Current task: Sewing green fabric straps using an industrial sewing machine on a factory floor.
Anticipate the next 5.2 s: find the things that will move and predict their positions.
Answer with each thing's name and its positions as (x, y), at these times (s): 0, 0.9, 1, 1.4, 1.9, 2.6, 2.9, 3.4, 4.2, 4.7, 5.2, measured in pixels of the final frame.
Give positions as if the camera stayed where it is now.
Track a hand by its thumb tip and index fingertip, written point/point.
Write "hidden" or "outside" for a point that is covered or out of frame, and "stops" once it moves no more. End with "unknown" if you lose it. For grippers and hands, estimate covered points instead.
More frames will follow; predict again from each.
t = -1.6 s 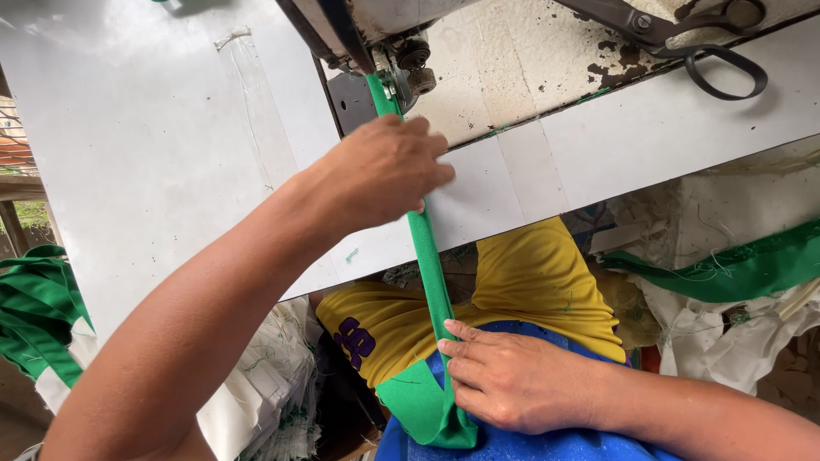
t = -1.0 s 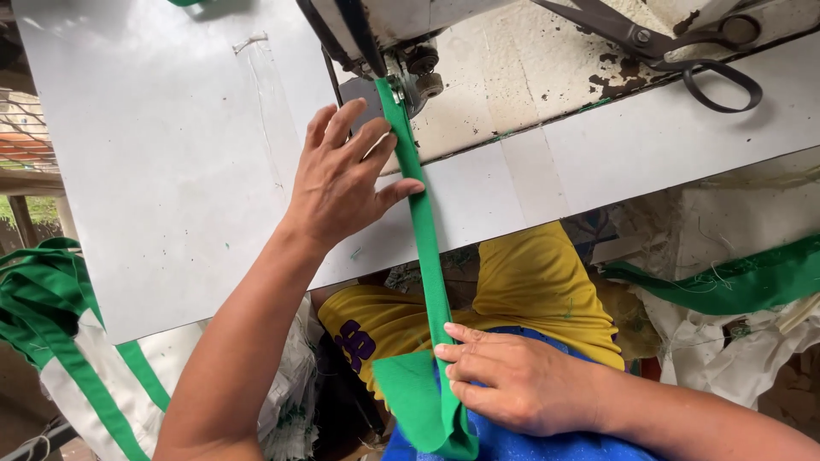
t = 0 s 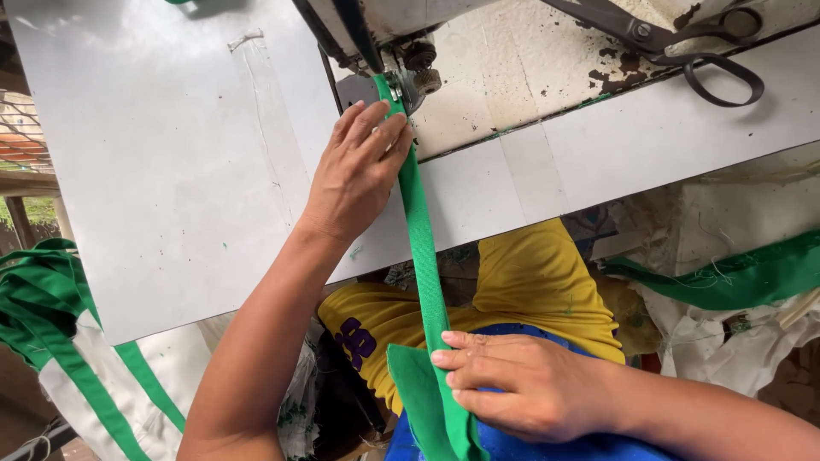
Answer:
folded green fabric strap: (424, 256) (422, 238) (419, 238) (432, 241) (425, 221) (422, 205) (415, 191) (413, 184) (404, 166) (398, 175) (390, 152)
left hand: (390, 138)/(405, 133) (412, 169)/(406, 131) (414, 173)/(403, 136) (432, 200)/(415, 167) (427, 180)/(410, 143) (430, 208)/(412, 176) (414, 173)/(396, 139) (410, 181)/(410, 163) (413, 173)/(409, 145) (402, 134)/(399, 127) (394, 175)/(363, 201)
right hand: (466, 403)/(462, 392) (446, 344)/(440, 334) (450, 350)/(442, 340) (461, 350)/(457, 342) (446, 313)/(442, 307) (451, 292)/(445, 289) (432, 254)/(424, 244) (431, 239)/(426, 227) (424, 201)/(412, 197) (417, 159)/(410, 159) (413, 136)/(406, 142)

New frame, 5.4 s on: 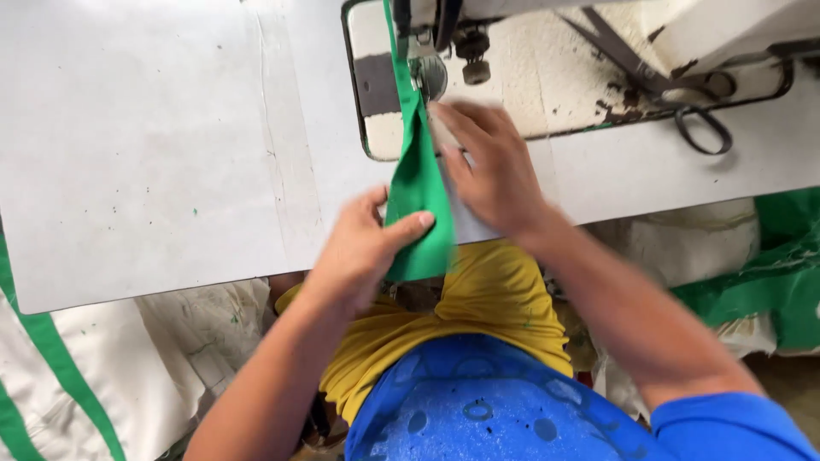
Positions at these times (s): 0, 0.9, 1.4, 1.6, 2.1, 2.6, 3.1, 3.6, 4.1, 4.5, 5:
folded green fabric strap: (416, 173) (424, 165) (427, 165) (424, 162) (423, 160) (422, 152) (417, 146) (411, 133) (407, 132) (406, 129) (403, 126)
left hand: (442, 215)/(428, 200) (450, 249)/(447, 271) (420, 252)/(427, 271) (425, 256)/(427, 260) (439, 261)/(436, 255) (413, 237)/(435, 238) (421, 246)/(433, 247) (426, 250)/(435, 244) (426, 254)/(432, 253) (410, 239)/(419, 242) (418, 238)/(422, 246)
right hand: (446, 142)/(431, 102) (463, 249)/(456, 258) (455, 252)/(451, 262) (447, 258)/(449, 264) (448, 262)/(451, 250) (462, 244)/(451, 232) (459, 251)/(456, 250) (458, 239)/(442, 255) (460, 238)/(438, 258) (462, 232)/(439, 248) (462, 223)/(433, 241)

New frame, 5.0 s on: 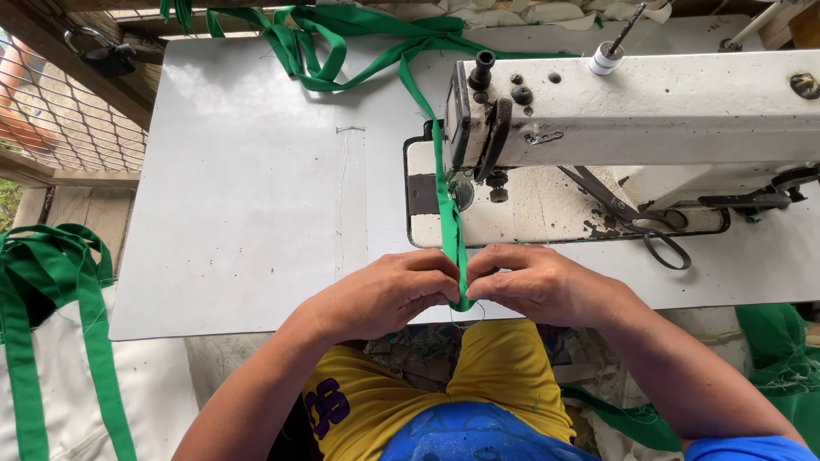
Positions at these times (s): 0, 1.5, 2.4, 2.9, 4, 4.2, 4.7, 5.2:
folded green fabric strap: (450, 220) (449, 216) (453, 225) (453, 233) (451, 275) (453, 277) (454, 286) (453, 289)
left hand: (454, 294)/(456, 301) (459, 287)/(463, 291) (440, 286)/(442, 277) (437, 254)/(458, 256) (448, 267)/(448, 263) (449, 267)/(450, 263) (453, 277)/(455, 272) (455, 277)/(456, 274)
right hand: (483, 290)/(463, 299) (471, 292)/(463, 301) (471, 313)/(464, 312) (463, 350)/(455, 343) (469, 354)/(457, 349) (464, 353)/(456, 348) stops

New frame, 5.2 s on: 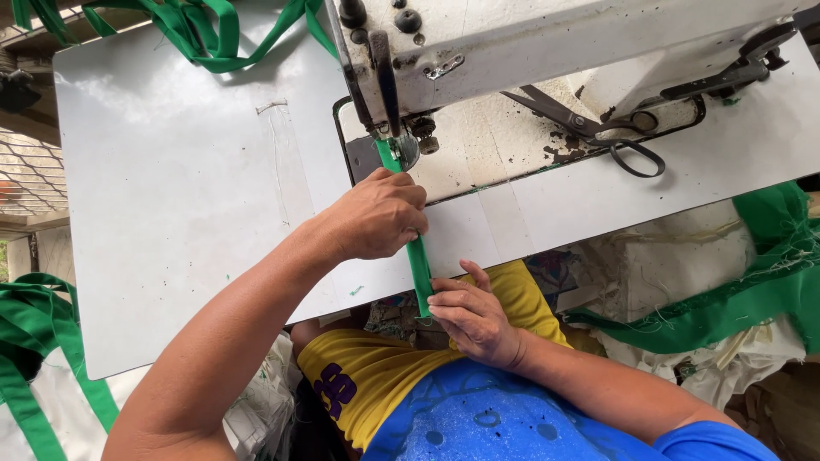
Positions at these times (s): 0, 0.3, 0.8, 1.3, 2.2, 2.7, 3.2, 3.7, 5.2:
folded green fabric strap: (415, 251) (414, 252) (416, 264) (405, 220) (412, 223) (413, 216) (410, 209) (410, 197) (402, 171)
left hand: (417, 238)/(418, 235) (417, 242)/(418, 242) (413, 240)/(417, 239) (397, 206)/(394, 189) (416, 249)/(406, 207) (412, 241)/(404, 198) (410, 212)/(396, 182) (407, 207)/(400, 194) (384, 196)/(392, 180)
right hand: (434, 312)/(429, 311) (432, 312)/(427, 313) (432, 312)/(427, 314) (436, 313)/(428, 313) (433, 318)/(423, 309) (426, 297)/(419, 290) (425, 261)/(414, 258) (425, 235)/(418, 236) (407, 237)/(404, 191)

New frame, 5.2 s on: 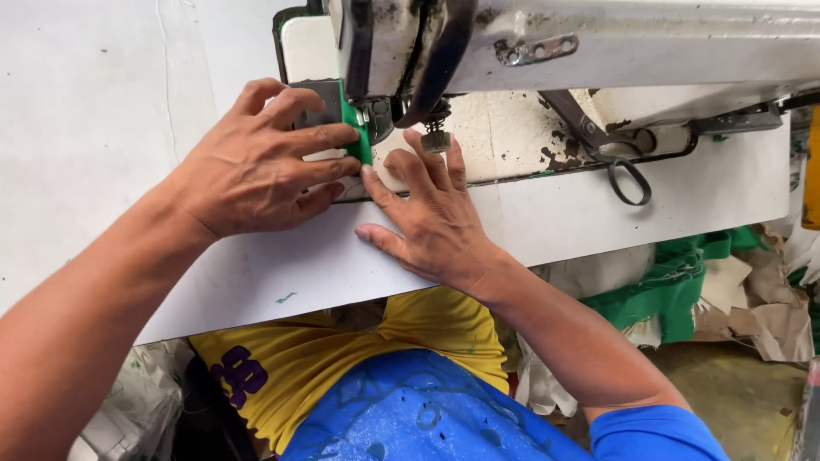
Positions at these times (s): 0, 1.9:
folded green fabric strap: (359, 134) outside
frayed green fabric strip: (641, 297) (618, 329)
left hand: (342, 182)/(358, 161) (222, 156)/(216, 124)
right hand: (361, 232)/(367, 173) (579, 331)/(570, 336)

